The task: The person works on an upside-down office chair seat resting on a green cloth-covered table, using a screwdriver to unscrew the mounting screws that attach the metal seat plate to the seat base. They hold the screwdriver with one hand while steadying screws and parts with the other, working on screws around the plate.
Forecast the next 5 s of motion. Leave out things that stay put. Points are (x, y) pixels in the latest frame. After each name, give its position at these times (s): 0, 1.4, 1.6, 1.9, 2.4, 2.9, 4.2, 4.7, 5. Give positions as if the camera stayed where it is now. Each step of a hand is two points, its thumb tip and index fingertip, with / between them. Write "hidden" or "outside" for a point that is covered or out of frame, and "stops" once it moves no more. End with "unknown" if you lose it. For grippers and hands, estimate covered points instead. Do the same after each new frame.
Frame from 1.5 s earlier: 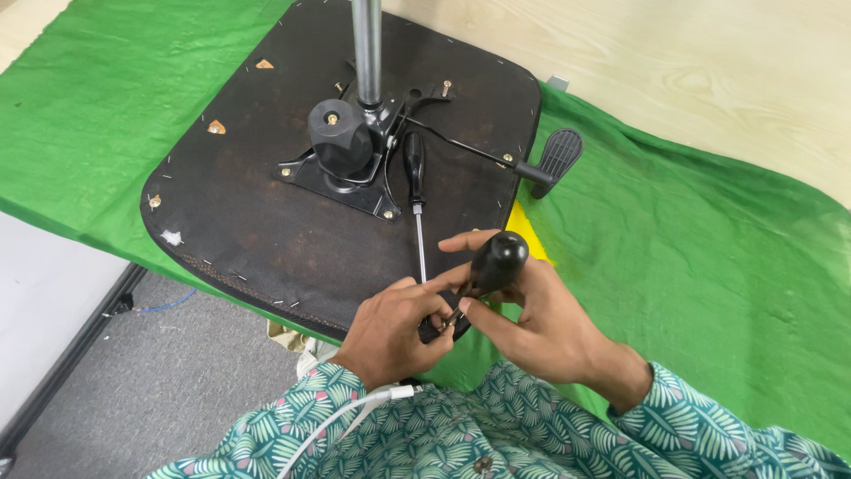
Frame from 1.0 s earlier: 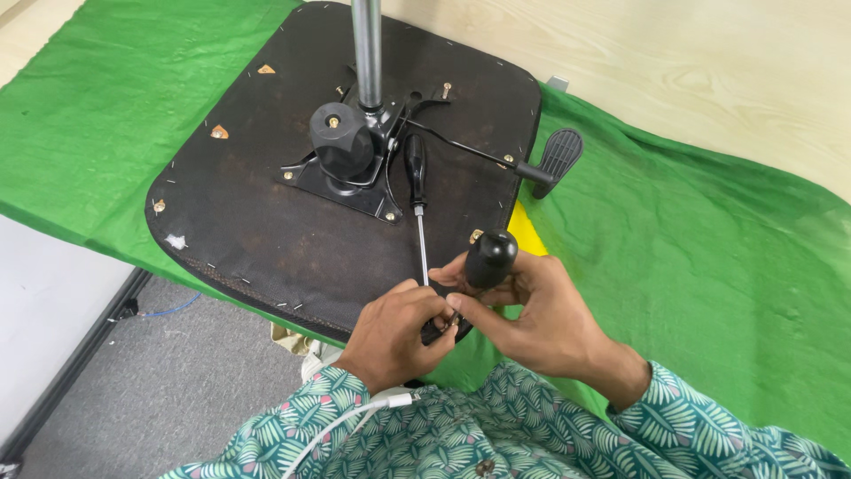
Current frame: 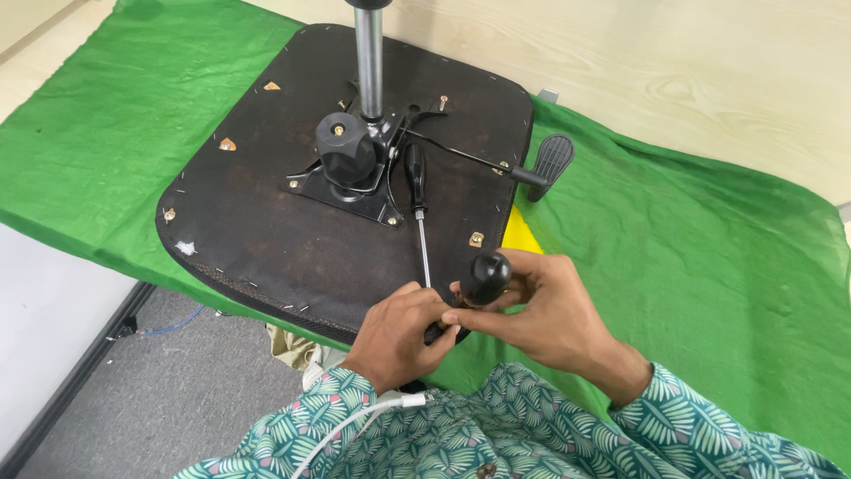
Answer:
shorter black-handled screwdriver: (479, 286) (481, 252) (498, 223) (498, 238) (494, 269) (489, 275) (489, 278) (477, 277) (494, 286)
left hand: (451, 332)/(445, 326) (469, 322)/(445, 320) (463, 324)/(446, 323) (458, 326)/(447, 324) stops
right hand: (457, 318)/(459, 288) (468, 267)/(468, 265) (484, 232)/(477, 226) (479, 241)/(475, 236) (482, 274)/(470, 275) (476, 292)/(466, 281) (476, 307)/(462, 292) (457, 299)/(458, 277) (454, 302)/(469, 289)

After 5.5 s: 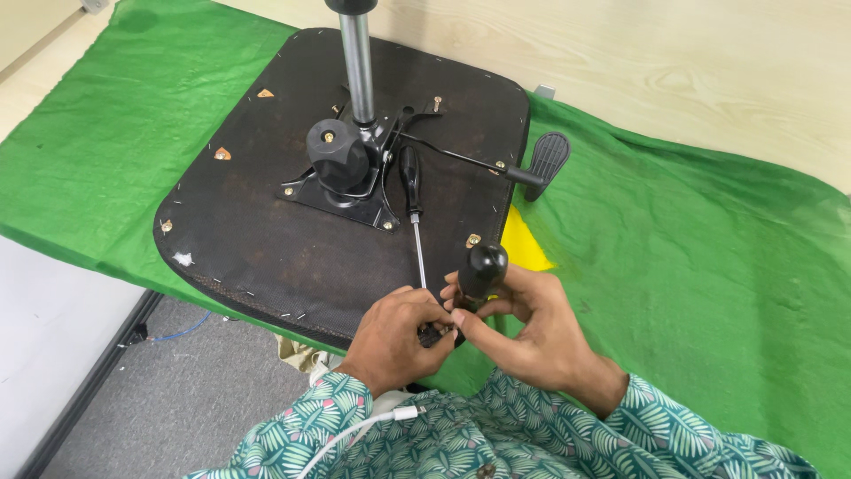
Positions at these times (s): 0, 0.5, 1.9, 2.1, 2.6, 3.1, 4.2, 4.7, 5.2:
shorter black-handled screwdriver: (475, 283) (473, 304) (483, 290) (493, 272) (461, 259) (434, 238) (438, 232) stops
longer black-handled screwdriver: (414, 210) (414, 210) (414, 210) (414, 210) (414, 210) (414, 210) (505, 193) (492, 218) (495, 249)
left hand: (451, 334)/(446, 324) (451, 333)/(444, 327) (458, 335)/(453, 325) (447, 335)/(446, 323) (420, 278)/(400, 267) (423, 271)/(406, 290) (466, 287)/(442, 297) (450, 318)/(447, 296) (464, 331)/(456, 321)
right hand: (461, 317)/(452, 283) (446, 323)/(465, 306) (463, 310)/(461, 296) (473, 285)/(466, 262) (441, 274)/(456, 264) (428, 259)/(455, 221) (479, 206)/(474, 217) (467, 235)/(463, 236) (474, 262)/(468, 268)

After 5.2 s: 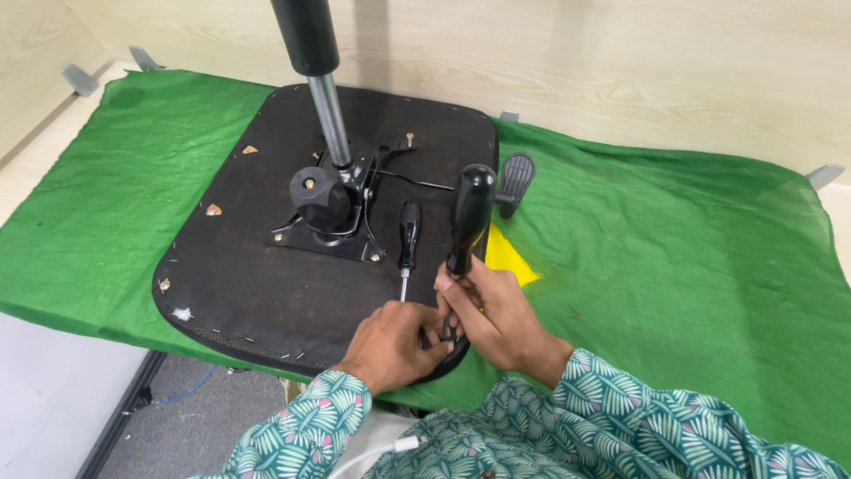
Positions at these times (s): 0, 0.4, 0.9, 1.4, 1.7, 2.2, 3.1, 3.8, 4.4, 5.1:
longer black-handled screwdriver: (457, 266) (466, 276) (466, 285) (458, 288) (453, 288) (454, 293) (456, 282) (454, 279) (455, 290) (451, 280)
right hand: (443, 281)/(440, 287) (450, 292)/(445, 301) (450, 305)/(444, 311) (446, 306)/(441, 309) (441, 311)/(439, 313) (443, 312)/(436, 314) (449, 299)/(429, 278) (434, 302)/(442, 276) stops

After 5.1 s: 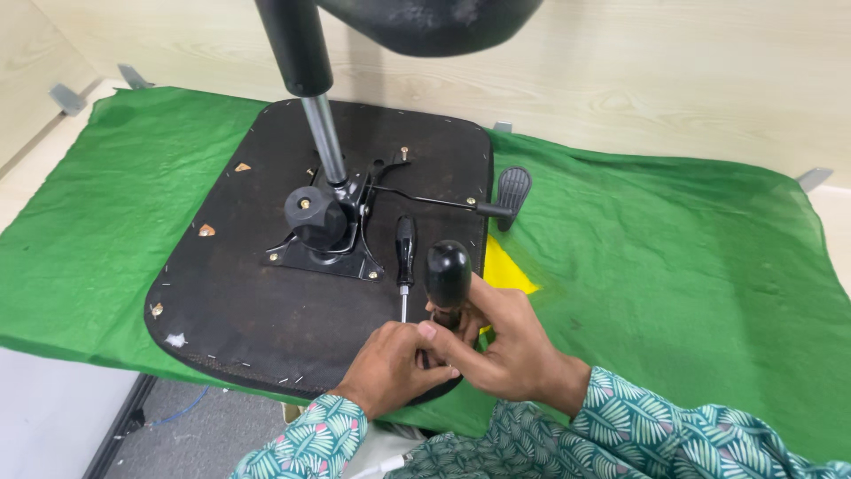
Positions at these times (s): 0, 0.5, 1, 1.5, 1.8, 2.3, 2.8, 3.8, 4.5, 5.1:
longer black-handled screwdriver: (445, 306) (442, 301) (456, 311) (420, 321) (431, 314) (461, 337) (456, 338) (520, 224) (508, 206) (484, 200)
left hand: (455, 370)/(430, 357) (451, 374)/(433, 368) (450, 369)/(432, 351) (447, 369)/(437, 355) (441, 374)/(433, 364) (447, 370)/(440, 357) (444, 372)/(432, 366) (433, 323)/(431, 311) (453, 281)/(452, 274) (460, 273)/(451, 273)
right hand: (428, 332)/(432, 303) (437, 330)/(432, 300) (424, 339)/(446, 301) (412, 349)/(422, 320) (414, 340)/(429, 316) (445, 353)/(461, 349) (445, 355)/(450, 350) (514, 218)/(505, 215) (505, 202)/(496, 194) (471, 208)/(468, 195)

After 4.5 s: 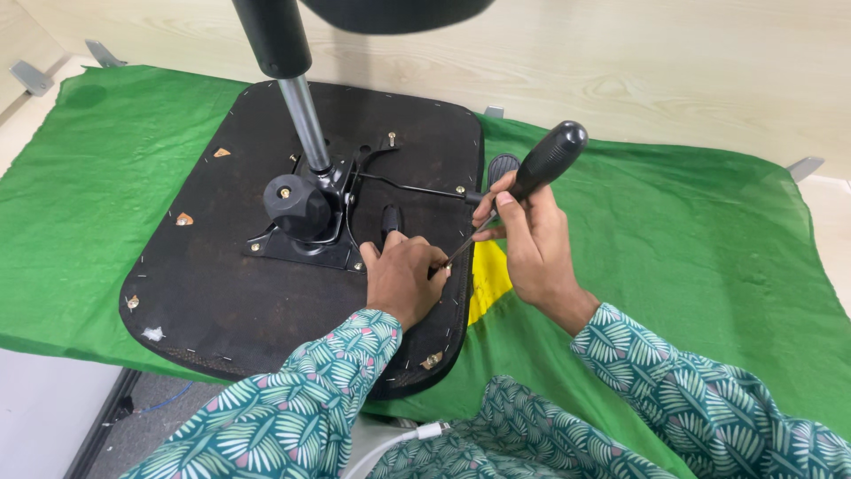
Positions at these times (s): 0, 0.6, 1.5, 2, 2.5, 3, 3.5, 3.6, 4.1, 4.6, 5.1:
longer black-handled screwdriver: (505, 201) (481, 194) (477, 182) (500, 180) (495, 186) (482, 181) (480, 182) (499, 171) (465, 244) stops
right hand: (503, 197)/(493, 187) (467, 202)/(464, 188) (465, 190)/(464, 170) (484, 177)/(498, 161) (478, 184)/(488, 172) (471, 182)/(478, 157) (466, 181)/(480, 165) (492, 170)/(497, 157) (446, 251)/(458, 259) stops

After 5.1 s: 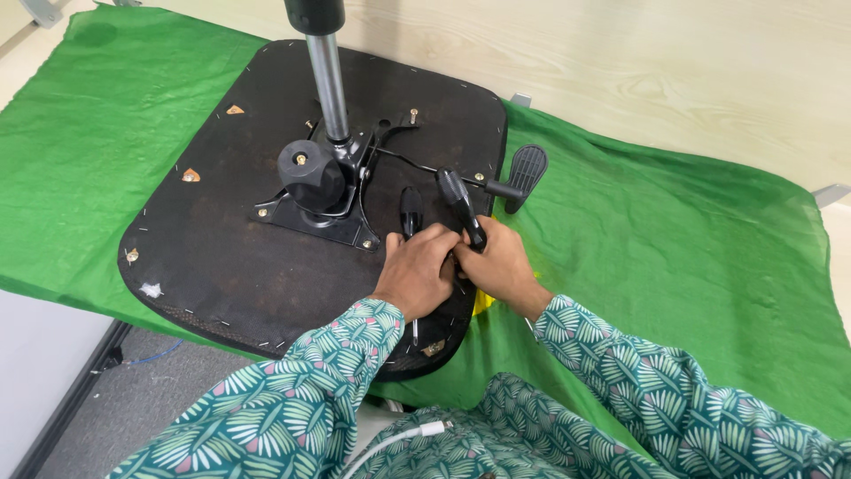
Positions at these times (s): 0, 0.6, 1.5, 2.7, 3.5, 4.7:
longer black-handled screwdriver: (476, 238) (507, 197) (489, 286) (445, 301) (466, 295) (446, 323)
left hand: (449, 262)/(460, 248) (431, 289)/(443, 253) (425, 366)/(421, 354) (427, 363)/(415, 356) (433, 361)/(417, 355) (423, 360)/(416, 354)
right hand: (458, 243)/(469, 248) (500, 183)/(483, 194) (485, 286)/(466, 280) (432, 325)/(424, 312) (433, 320)/(439, 307) (413, 353)/(431, 322)

